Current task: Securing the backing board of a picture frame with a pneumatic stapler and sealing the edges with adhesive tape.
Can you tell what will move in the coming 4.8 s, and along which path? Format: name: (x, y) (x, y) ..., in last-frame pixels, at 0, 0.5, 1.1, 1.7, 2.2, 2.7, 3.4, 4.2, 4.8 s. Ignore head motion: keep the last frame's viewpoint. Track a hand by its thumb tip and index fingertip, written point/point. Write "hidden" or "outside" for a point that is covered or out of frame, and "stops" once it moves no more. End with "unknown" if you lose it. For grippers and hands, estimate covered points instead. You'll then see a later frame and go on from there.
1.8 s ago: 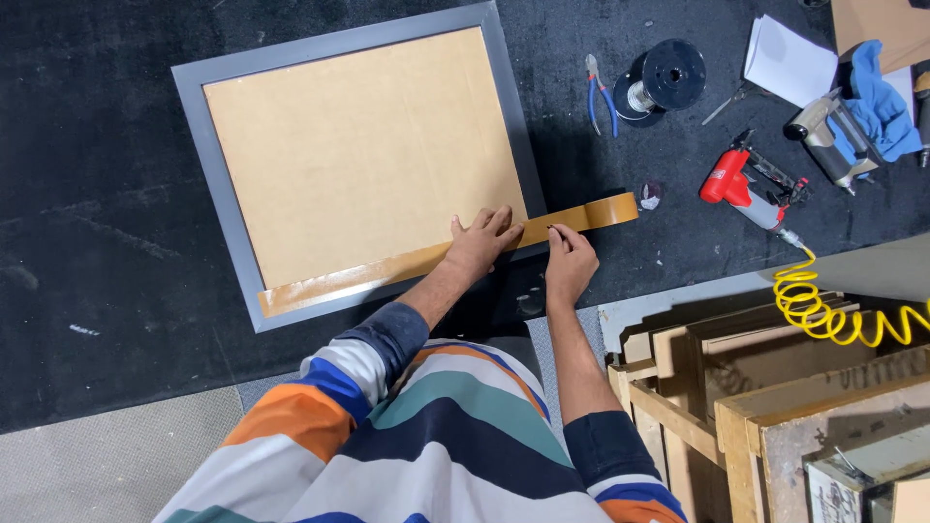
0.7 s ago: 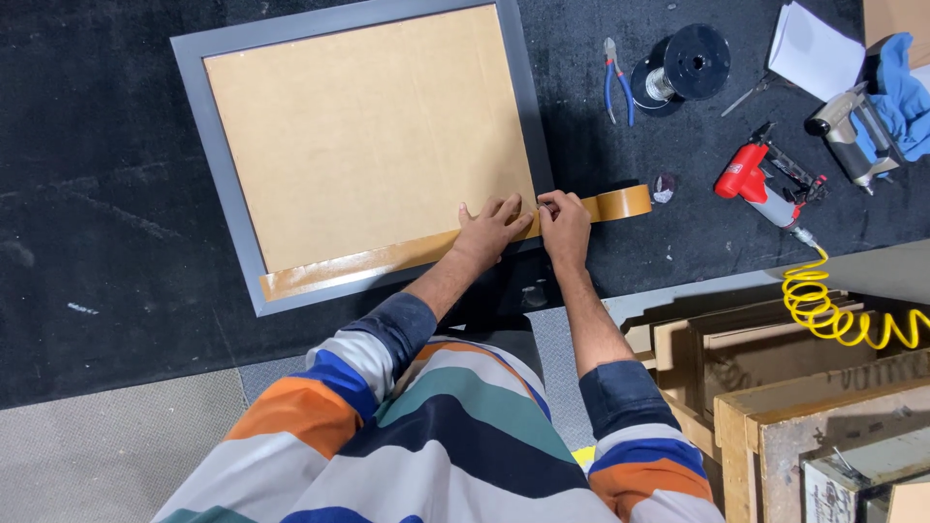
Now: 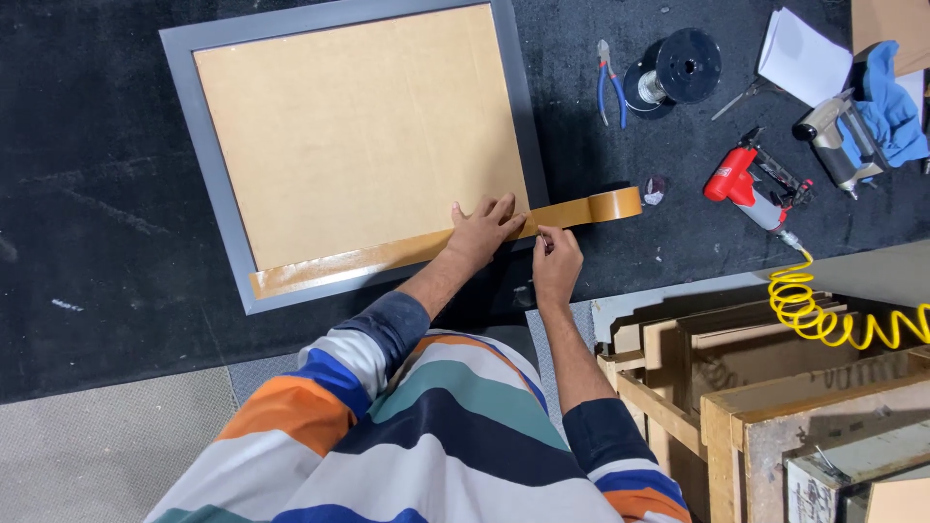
roll of brown tape: (615, 205) (623, 202) (595, 212) (622, 192) (610, 190) stops
small razor blade: (541, 237) (591, 203) (575, 214) (588, 204) (343, 282) (230, 321) (252, 270) (257, 269) (251, 280)
left hand: (483, 260)/(523, 217) (500, 265)/(535, 228) (505, 270)/(534, 225) (507, 252)/(536, 221) (334, 292)/(331, 274) (224, 333)/(221, 328) (242, 277)/(240, 273) (249, 279)/(251, 280) (252, 296)/(253, 295)
right hand: (540, 238)/(540, 228) (590, 209)/(594, 208) (577, 217)/(583, 213) (586, 209)/(588, 205) (346, 287)/(346, 280) (248, 292)/(207, 238) (367, 264)/(359, 244) (361, 268)/(349, 255) (361, 272)/(349, 257)

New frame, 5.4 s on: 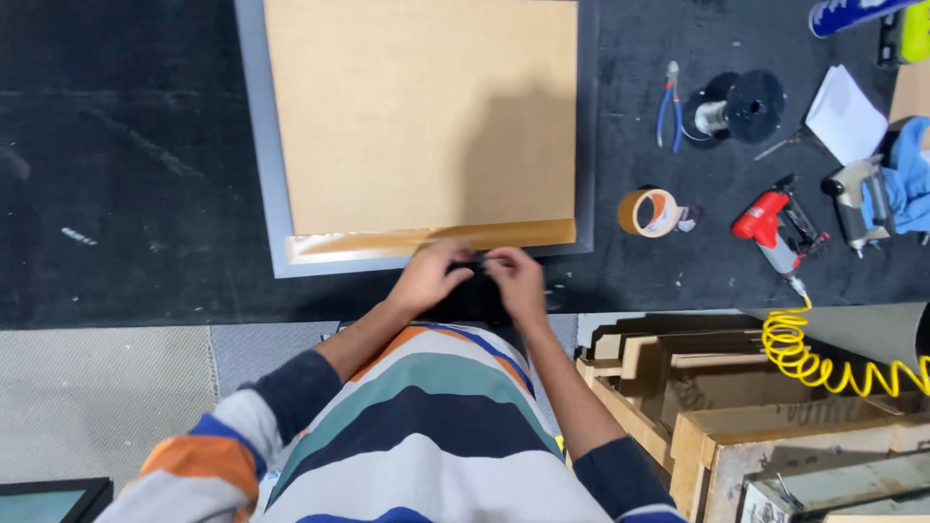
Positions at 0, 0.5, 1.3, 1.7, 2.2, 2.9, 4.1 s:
grey picture frame with tan backing board: (426, 119) (426, 119) (426, 119) (426, 119) (426, 119) (362, 76) (347, 54)
small razor blade: (478, 263) (615, 260) stops
left hand: (474, 272)/(471, 258) (539, 266)/(566, 240) (292, 293)/(306, 250) (303, 241)/(265, 213) (294, 239)/(263, 214) (333, 206)/(273, 185) (381, 245)/(406, 204)
right hand: (488, 262)/(487, 254) (571, 224)/(601, 207) (579, 216)/(596, 206) (404, 260)/(398, 222) (535, 262)/(554, 229) (523, 190)/(504, 144) (652, 224)/(652, 249)

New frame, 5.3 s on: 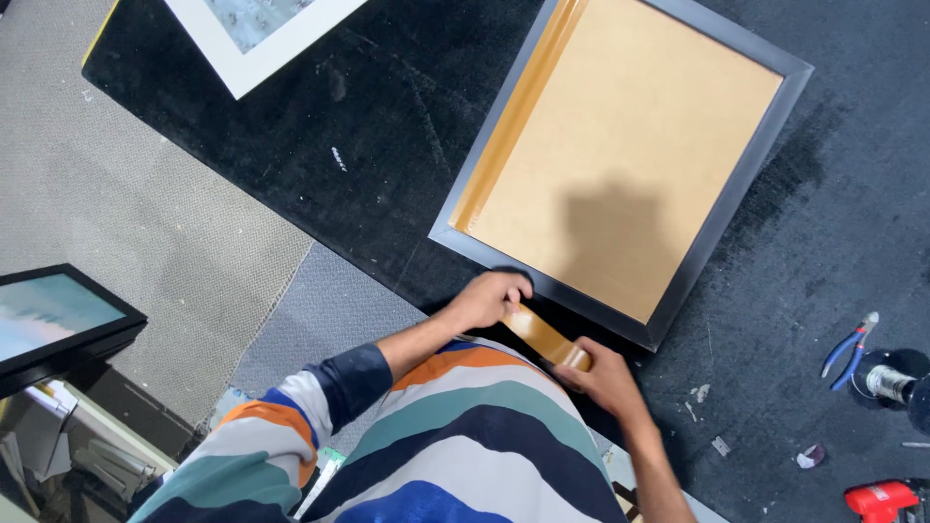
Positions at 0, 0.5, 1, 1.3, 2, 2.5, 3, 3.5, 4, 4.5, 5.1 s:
roll of brown tape: (578, 363) (731, 360) (732, 359) (731, 359) (728, 357) (728, 359) (732, 359) (724, 356) (727, 357) (746, 367) (735, 364)
left hand: (518, 311)/(530, 295) (456, 220)/(452, 163) (454, 222)/(461, 167) (451, 222)/(461, 169) (460, 213)/(451, 194) (454, 228)/(453, 196) (454, 225)/(452, 191) (566, 293)/(600, 262) (572, 331)/(608, 313) (451, 270)/(466, 228) (562, 296)/(582, 281)
right hand: (554, 372)/(568, 356) (695, 359)/(727, 364) (695, 356)/(726, 356) (692, 356)/(724, 358) (692, 356)/(726, 361) (696, 356)/(719, 346) (699, 354)/(720, 341) (697, 354)/(716, 343) (697, 354)/(719, 343) (739, 356)/(765, 345) (711, 443)/(722, 449)

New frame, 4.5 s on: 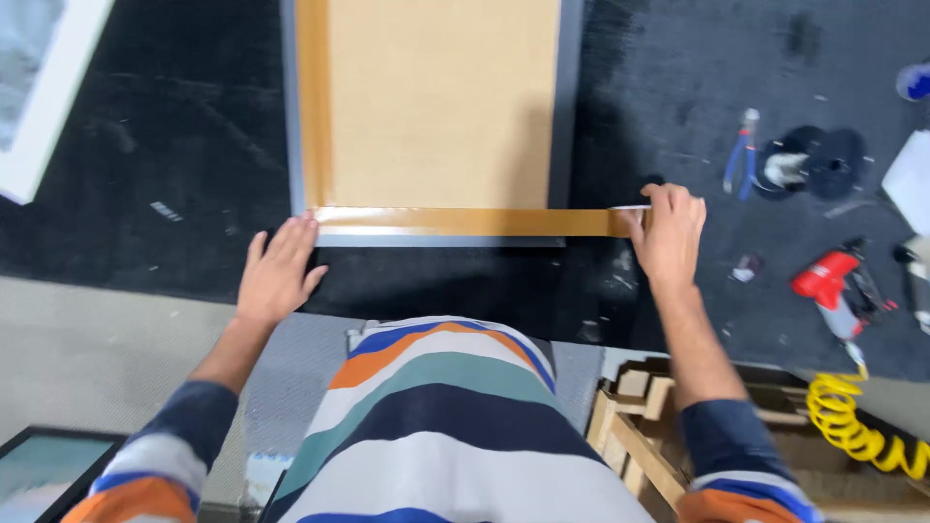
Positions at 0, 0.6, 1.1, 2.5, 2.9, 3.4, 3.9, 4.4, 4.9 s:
roll of brown tape: (636, 222) (628, 224) (628, 224) (628, 224) (629, 223) (662, 210) (639, 239) stops
small razor blade: hidden (651, 300) (558, 219) (537, 240) (615, 222) (629, 205) (520, 250) (277, 245) (287, 199)
left hand: (326, 267)/(316, 221) (438, 241)/(448, 217) (490, 253)/(527, 217) (505, 249)/(531, 233) (502, 253)/(531, 233) (504, 246)/(534, 234) (504, 254)/(510, 231) (272, 252)/(273, 249) (287, 202)/(282, 194)
right hand: (628, 214)/(644, 193) (651, 300)/(660, 301) (555, 222)/(555, 212) (539, 247)/(541, 236) (605, 222)/(607, 218) (630, 208)/(636, 201) (524, 252)/(523, 248) (293, 244)/(278, 176) (328, 198)/(303, 153)

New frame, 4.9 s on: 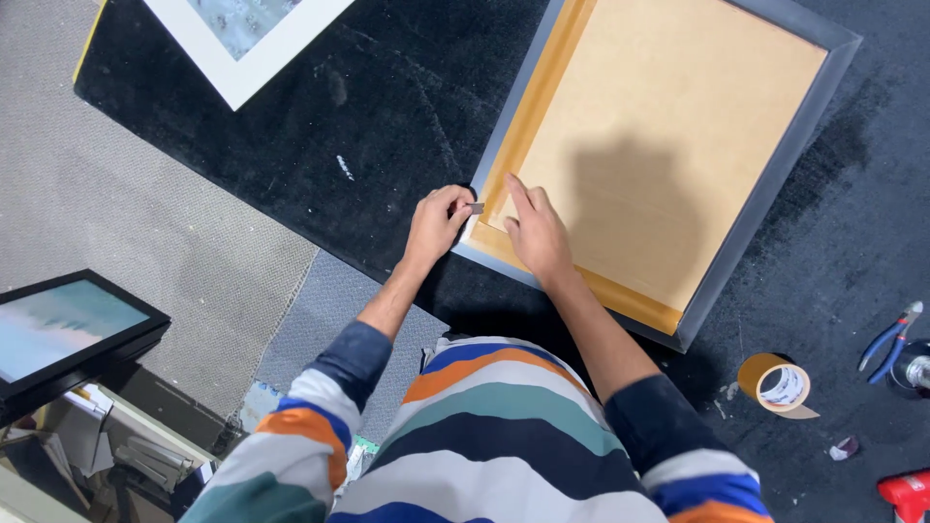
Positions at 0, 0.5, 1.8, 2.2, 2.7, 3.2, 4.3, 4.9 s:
right hand: (509, 222)/(511, 175) (524, 249)/(526, 215) (466, 223)/(494, 196) (494, 227)/(502, 220) (495, 234)/(502, 235) (495, 232)/(503, 235) (492, 215)/(508, 217) (481, 224)/(477, 212)

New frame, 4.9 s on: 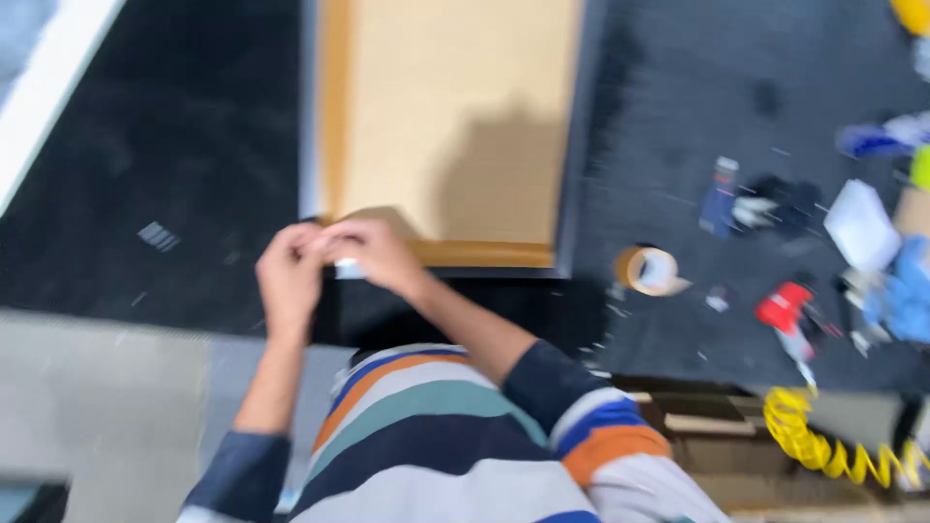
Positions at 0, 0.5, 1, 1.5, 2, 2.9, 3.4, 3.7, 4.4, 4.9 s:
left hand: (325, 242)/(319, 231) (377, 260)/(374, 249) (319, 248)/(315, 249) (320, 235)/(319, 229) (320, 233)/(321, 231) (308, 238)/(307, 230) (321, 238)/(319, 232) stops
right hand: (329, 243)/(319, 234) (377, 257)/(374, 245) (392, 255)/(385, 240) (367, 252)/(361, 240) (353, 245)/(361, 241) (331, 249)/(357, 229) (350, 246)/(361, 239) stops

